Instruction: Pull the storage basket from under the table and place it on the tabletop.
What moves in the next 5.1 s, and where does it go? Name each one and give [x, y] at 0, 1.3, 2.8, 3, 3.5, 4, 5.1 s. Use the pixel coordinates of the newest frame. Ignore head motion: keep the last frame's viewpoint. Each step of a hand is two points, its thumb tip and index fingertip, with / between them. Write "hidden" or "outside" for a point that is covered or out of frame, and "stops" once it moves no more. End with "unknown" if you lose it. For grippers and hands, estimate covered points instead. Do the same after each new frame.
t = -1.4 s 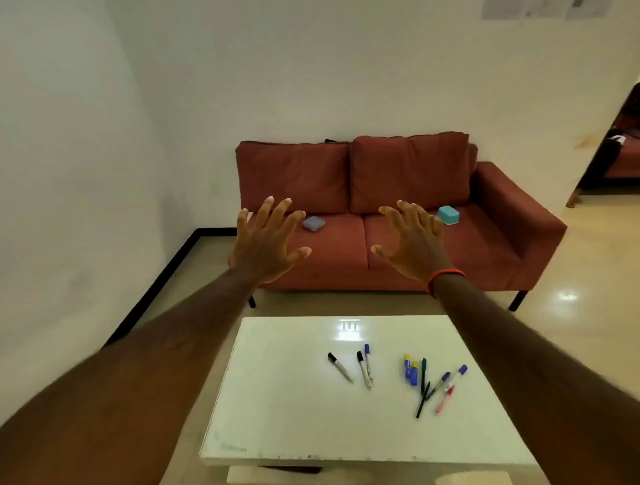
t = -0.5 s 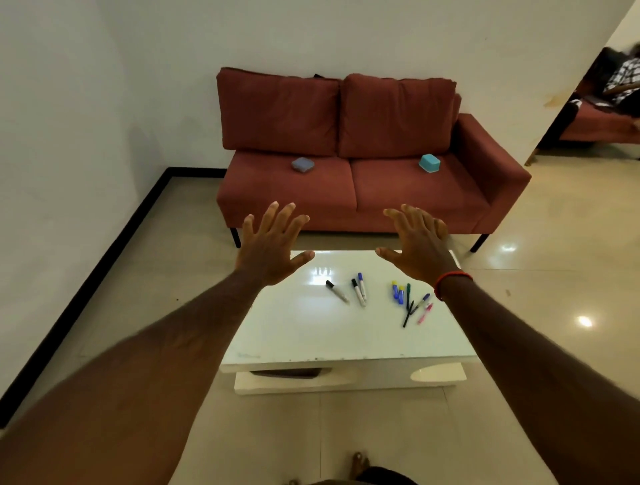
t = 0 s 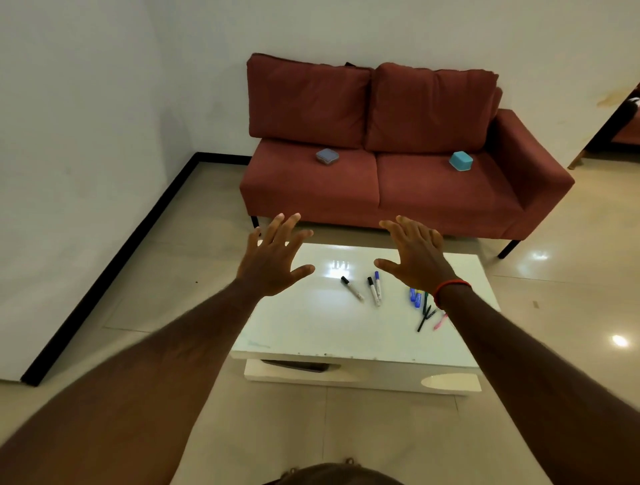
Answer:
gray perforated storage basket: [297, 366] [297, 366] [294, 364] [297, 370] [301, 375] [300, 384] [290, 387]
left hand: [312, 267]/[305, 234] [324, 370]/[313, 349] [284, 377]/[272, 366] [278, 378]/[264, 368] [276, 366]/[267, 361] [267, 371]/[262, 379] [239, 384]/[235, 382]
right hand: [377, 262]/[385, 225] [351, 364]/[348, 336] [308, 384]/[313, 369] [310, 393]/[316, 382] [332, 369]/[341, 368] [335, 384]/[340, 380] [335, 406]/[335, 382]

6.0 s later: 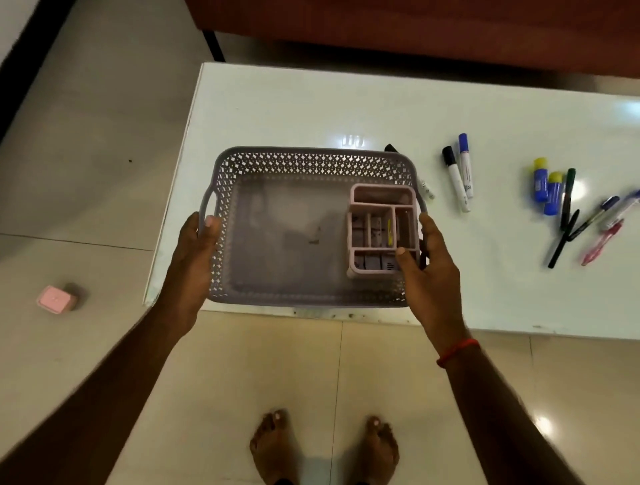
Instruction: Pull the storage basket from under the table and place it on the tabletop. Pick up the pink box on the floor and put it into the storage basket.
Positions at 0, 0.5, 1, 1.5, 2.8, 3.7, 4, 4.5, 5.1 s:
left hand: [216, 216]/[223, 223] [261, 279]/[237, 229] outside/[257, 279] unknown
right hand: [400, 249]/[423, 215] [394, 296]/[426, 245] [501, 421]/[551, 285] unknown

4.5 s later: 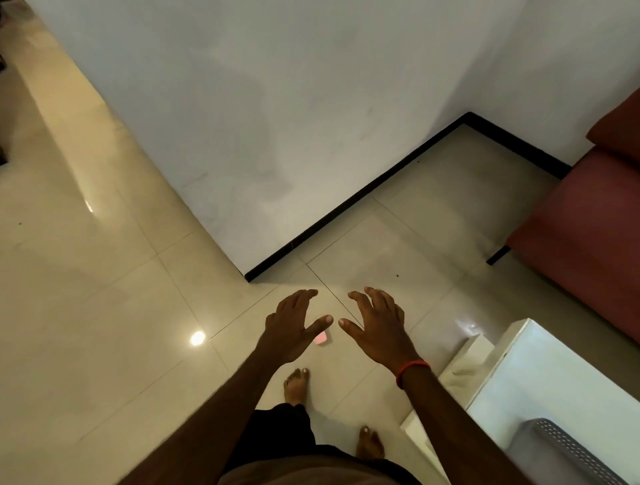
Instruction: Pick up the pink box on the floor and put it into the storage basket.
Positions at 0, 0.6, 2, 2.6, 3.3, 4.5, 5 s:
small pink box: [320, 337] [320, 337] [316, 331] [324, 319] [344, 304] [493, 394] [581, 468]
left hand: [330, 316]/[315, 292] [311, 290]/[305, 283] [308, 318]/[315, 325] [316, 308]/[323, 317] [337, 298]/[337, 295] [483, 375]/[484, 367] [572, 463]/[576, 444]
right hand: [341, 319]/[351, 294] [313, 290]/[326, 281] [318, 329]/[320, 321] [315, 331]/[320, 313] [333, 318]/[346, 295] [467, 400]/[515, 387] [551, 462]/[601, 463]

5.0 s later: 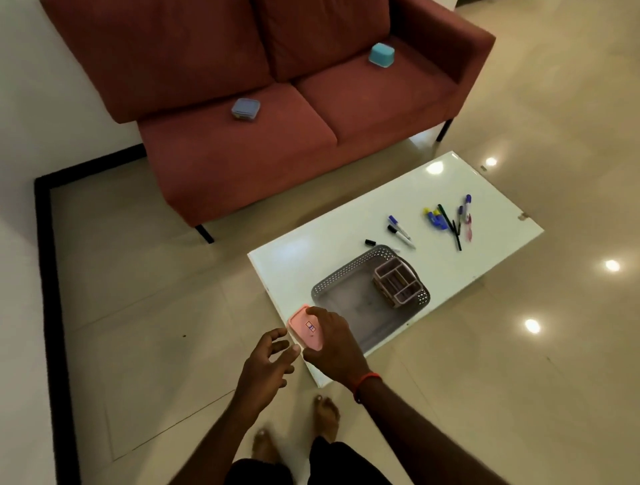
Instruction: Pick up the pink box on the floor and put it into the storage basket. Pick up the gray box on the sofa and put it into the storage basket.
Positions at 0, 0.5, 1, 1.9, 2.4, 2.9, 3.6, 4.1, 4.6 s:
small pink box: [308, 328] [342, 305] [343, 305] [346, 332] [346, 332] [346, 332] [346, 332] [346, 332] hidden
left hand: [295, 343]/[288, 329] [339, 308]/[332, 297] [342, 313]/[337, 308] [326, 323]/[319, 305] [267, 321]/[249, 294] [204, 325]/[185, 299] [84, 321]/[69, 291] [84, 283]/[73, 256] [101, 216]/[92, 197]
right hand: [299, 350]/[308, 310] [339, 326]/[345, 301] [340, 318]/[347, 303] [337, 324]/[344, 304] [288, 315]/[294, 280] [231, 321]/[232, 286] [86, 329]/[96, 293] [94, 288]/[104, 256] [100, 218]/[116, 195]

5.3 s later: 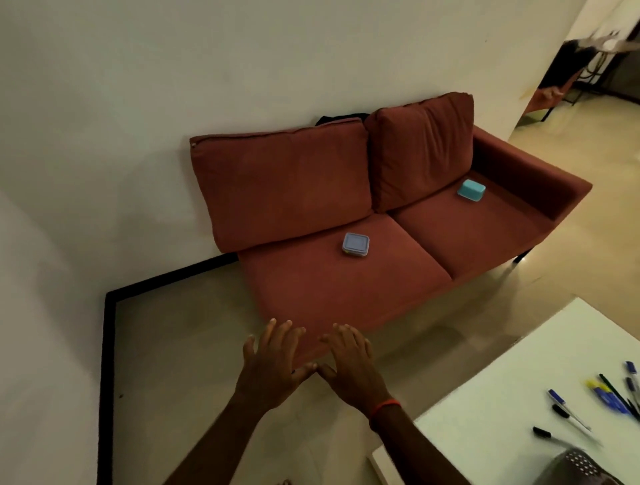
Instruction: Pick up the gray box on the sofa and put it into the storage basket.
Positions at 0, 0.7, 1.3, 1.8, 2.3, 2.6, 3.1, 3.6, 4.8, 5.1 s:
square gray lidded box: [356, 244] [356, 244] [356, 244] [356, 244] [356, 244] [356, 243] [356, 235] [360, 210] [399, 220] [431, 236]
left hand: [316, 361]/[300, 326] [341, 279]/[329, 272] [350, 237]/[339, 232] [352, 227]/[340, 225] [358, 236]/[344, 228] [364, 241]/[350, 236] [364, 231]/[350, 228] [360, 206]/[351, 202] [382, 216]/[392, 200] [414, 228]/[424, 217]
right hand: [316, 361]/[321, 333] [344, 281]/[351, 265] [352, 243]/[358, 228] [353, 233]/[356, 223] [356, 241]/[358, 232] [359, 250]/[363, 241] [358, 242]/[363, 232] [359, 220]/[363, 207] [386, 233]/[405, 226] [412, 245]/[435, 242]

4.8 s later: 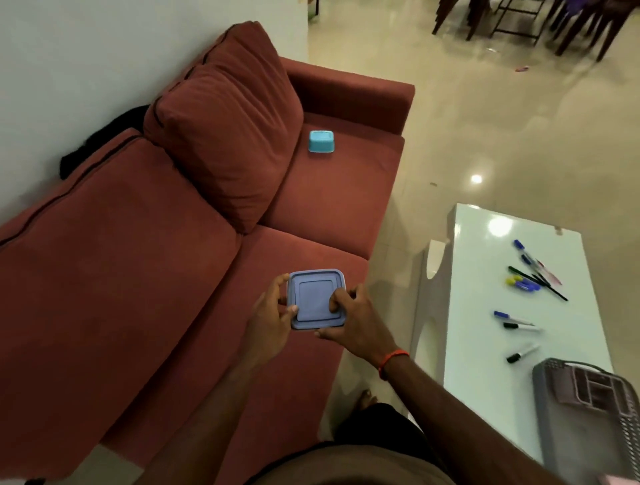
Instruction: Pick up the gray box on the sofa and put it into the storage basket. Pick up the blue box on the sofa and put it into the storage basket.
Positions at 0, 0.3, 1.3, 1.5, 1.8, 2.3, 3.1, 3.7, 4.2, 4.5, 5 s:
square gray lidded box: [317, 298] [369, 295] [525, 299] [549, 306] [574, 325] [608, 388] [597, 467] [586, 467] stops
left hand: [293, 309]/[290, 275] [342, 296]/[342, 268] [500, 286]/[509, 268] [522, 293]/[534, 279] [549, 306]/[563, 296] [604, 373]/[608, 361] [595, 465]/[598, 457] [586, 453]/[584, 444] [598, 382]/[597, 375] [589, 330]/[590, 320] [550, 264]/[548, 253]
right hand: [317, 337]/[335, 310] [362, 333]/[386, 309] [513, 320]/[543, 306] [529, 316]/[573, 302] [552, 324]/[583, 329] [574, 377]/[600, 396] [575, 452]/[588, 465] [560, 442]/[571, 453] [608, 401]/[616, 410] [593, 340]/[601, 343] [547, 267]/[551, 266]

